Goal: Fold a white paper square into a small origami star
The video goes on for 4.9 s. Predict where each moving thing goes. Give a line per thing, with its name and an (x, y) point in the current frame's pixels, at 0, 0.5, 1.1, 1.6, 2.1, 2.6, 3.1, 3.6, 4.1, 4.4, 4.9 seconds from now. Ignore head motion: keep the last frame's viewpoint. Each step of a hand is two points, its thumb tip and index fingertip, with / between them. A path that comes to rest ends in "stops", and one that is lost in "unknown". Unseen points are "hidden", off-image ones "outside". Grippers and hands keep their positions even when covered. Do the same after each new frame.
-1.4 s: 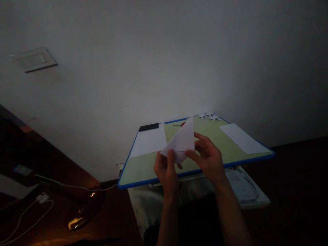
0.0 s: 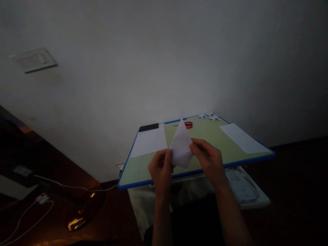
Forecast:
folded white paper: (181, 146) (187, 151) (187, 159) (181, 167) (180, 171) (177, 174) (178, 171) (179, 171) (180, 165) (181, 157) (188, 148)
left hand: (171, 150)/(172, 154) (176, 151)/(178, 155) (171, 149)/(177, 160) (172, 149)/(172, 155) (167, 149)/(168, 156) (158, 149)/(161, 154) (161, 148)/(166, 160) (163, 149)/(167, 159) (172, 149)/(172, 159) (160, 151)/(174, 161) (189, 165)/(180, 151)
right hand: (190, 145)/(186, 143) (193, 140)/(190, 147) (189, 146)/(185, 145) (179, 154)/(175, 151) (177, 159)/(173, 158) (171, 164)/(169, 163) (175, 159)/(173, 160) (175, 159)/(173, 161) (179, 153)/(177, 156) (185, 146)/(183, 149) (194, 139)/(192, 143)

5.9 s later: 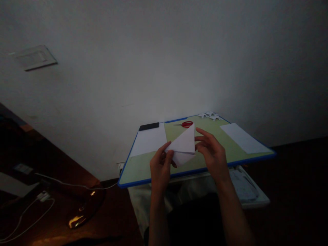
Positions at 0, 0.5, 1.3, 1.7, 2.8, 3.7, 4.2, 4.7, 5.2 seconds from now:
folded white paper: (183, 146) (184, 148) (192, 153) (185, 155) (182, 156) (178, 157) (191, 142) (184, 144) (181, 144)
left hand: (173, 150)/(171, 143) (173, 150)/(171, 143) (187, 158)/(186, 156) (180, 150)/(182, 157) (169, 149)/(172, 164) (169, 147)/(175, 153) (194, 178)/(181, 142) (189, 154)/(185, 155) (183, 149)/(182, 149)
right hand: (197, 145)/(196, 130) (195, 149)/(195, 132) (192, 142)/(203, 130) (183, 150)/(192, 129) (183, 149)/(185, 147) (182, 158)/(173, 149) (196, 142)/(196, 128) (189, 147)/(188, 139) (186, 151)/(185, 135)

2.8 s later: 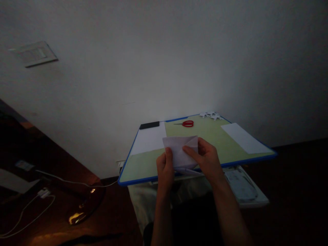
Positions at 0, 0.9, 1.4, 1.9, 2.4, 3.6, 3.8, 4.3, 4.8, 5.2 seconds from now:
folded white paper: (181, 154) (178, 155) (191, 140) (184, 143) (181, 143) (181, 147) (184, 151) (189, 159) stops
left hand: (169, 147)/(172, 163) (169, 146)/(175, 152) (193, 177)/(181, 140) (188, 153)/(184, 154) (183, 148)/(182, 148) (180, 149)/(178, 149) (183, 152)/(182, 153) (189, 160)/(182, 156) (183, 153)/(185, 150) (189, 155)/(190, 149)
right hand: (183, 147)/(185, 146) (182, 157)/(173, 147) (196, 141)/(196, 126) (189, 146)/(188, 138) (186, 150)/(185, 134) (183, 156)/(187, 131) (186, 159)/(192, 131) (192, 157)/(195, 159) (194, 152)/(195, 152) (193, 150)/(195, 150)

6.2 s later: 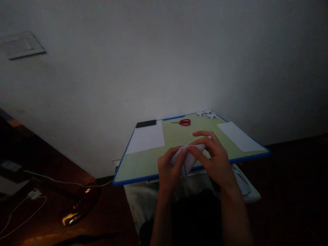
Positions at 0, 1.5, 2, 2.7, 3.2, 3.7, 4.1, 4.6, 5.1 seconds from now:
folded white paper: (187, 156) (186, 158) (187, 159) (187, 161) (188, 159) (187, 157) (189, 159) (190, 162) (194, 166)
left hand: (185, 151)/(187, 150) (181, 151)/(183, 153) (179, 151)/(180, 152) (180, 152)/(181, 155) (181, 151)/(182, 153) (177, 150)/(177, 151) (179, 151)/(181, 153) (181, 154)/(184, 156) (189, 158)/(191, 159)
right hand: (190, 147)/(191, 148) (195, 148)/(197, 138) (200, 148)/(204, 146) (203, 150)/(208, 139) (210, 139)/(208, 138) (203, 142)/(203, 137) (206, 148)/(209, 143) (208, 156)/(211, 148) (205, 163)/(207, 163)

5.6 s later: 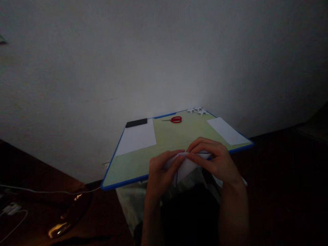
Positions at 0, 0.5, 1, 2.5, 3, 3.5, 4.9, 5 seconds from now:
folded white paper: (185, 164) (185, 164) (181, 164) (180, 165) (182, 172) (182, 166) stops
left hand: (183, 157)/(185, 153) (183, 156)/(186, 156) (174, 155)/(177, 158) (172, 155)/(176, 157) (178, 160)/(181, 164) (174, 156)/(178, 158) stops
right hand: (187, 155)/(190, 161) (186, 156)/(190, 161) (189, 160)/(196, 158) (198, 158)/(201, 153) (207, 178)/(211, 171) (204, 160)/(207, 158) (203, 155)/(203, 154) (203, 156)/(204, 154)

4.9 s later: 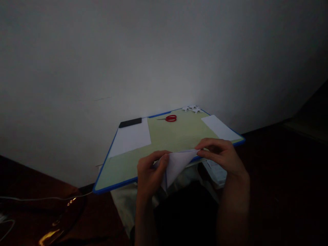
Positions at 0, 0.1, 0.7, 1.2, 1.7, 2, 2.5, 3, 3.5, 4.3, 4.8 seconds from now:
folded white paper: (176, 164) (176, 164) (175, 165) (175, 164) (176, 164) (176, 164) (176, 161) (173, 157) (175, 158) (180, 158) (180, 160)
left hand: (166, 155)/(171, 155) (166, 156)/(171, 156) (167, 157)/(173, 158) (167, 156)/(172, 158) (168, 158)/(173, 159) (168, 158)/(173, 159) (169, 156)/(174, 156) (162, 153)/(166, 153) (171, 154)/(171, 151) (175, 154)/(179, 152) (174, 154)/(178, 155)
right hand: (196, 153)/(196, 151) (197, 154)/(197, 151) (195, 153)/(195, 150) (195, 152)/(197, 151) (196, 151)/(197, 153) (195, 150)/(196, 152) (197, 142)/(195, 146) (193, 151)/(183, 142) (181, 150)/(184, 150) (183, 142)/(184, 147) (185, 138)/(184, 139)

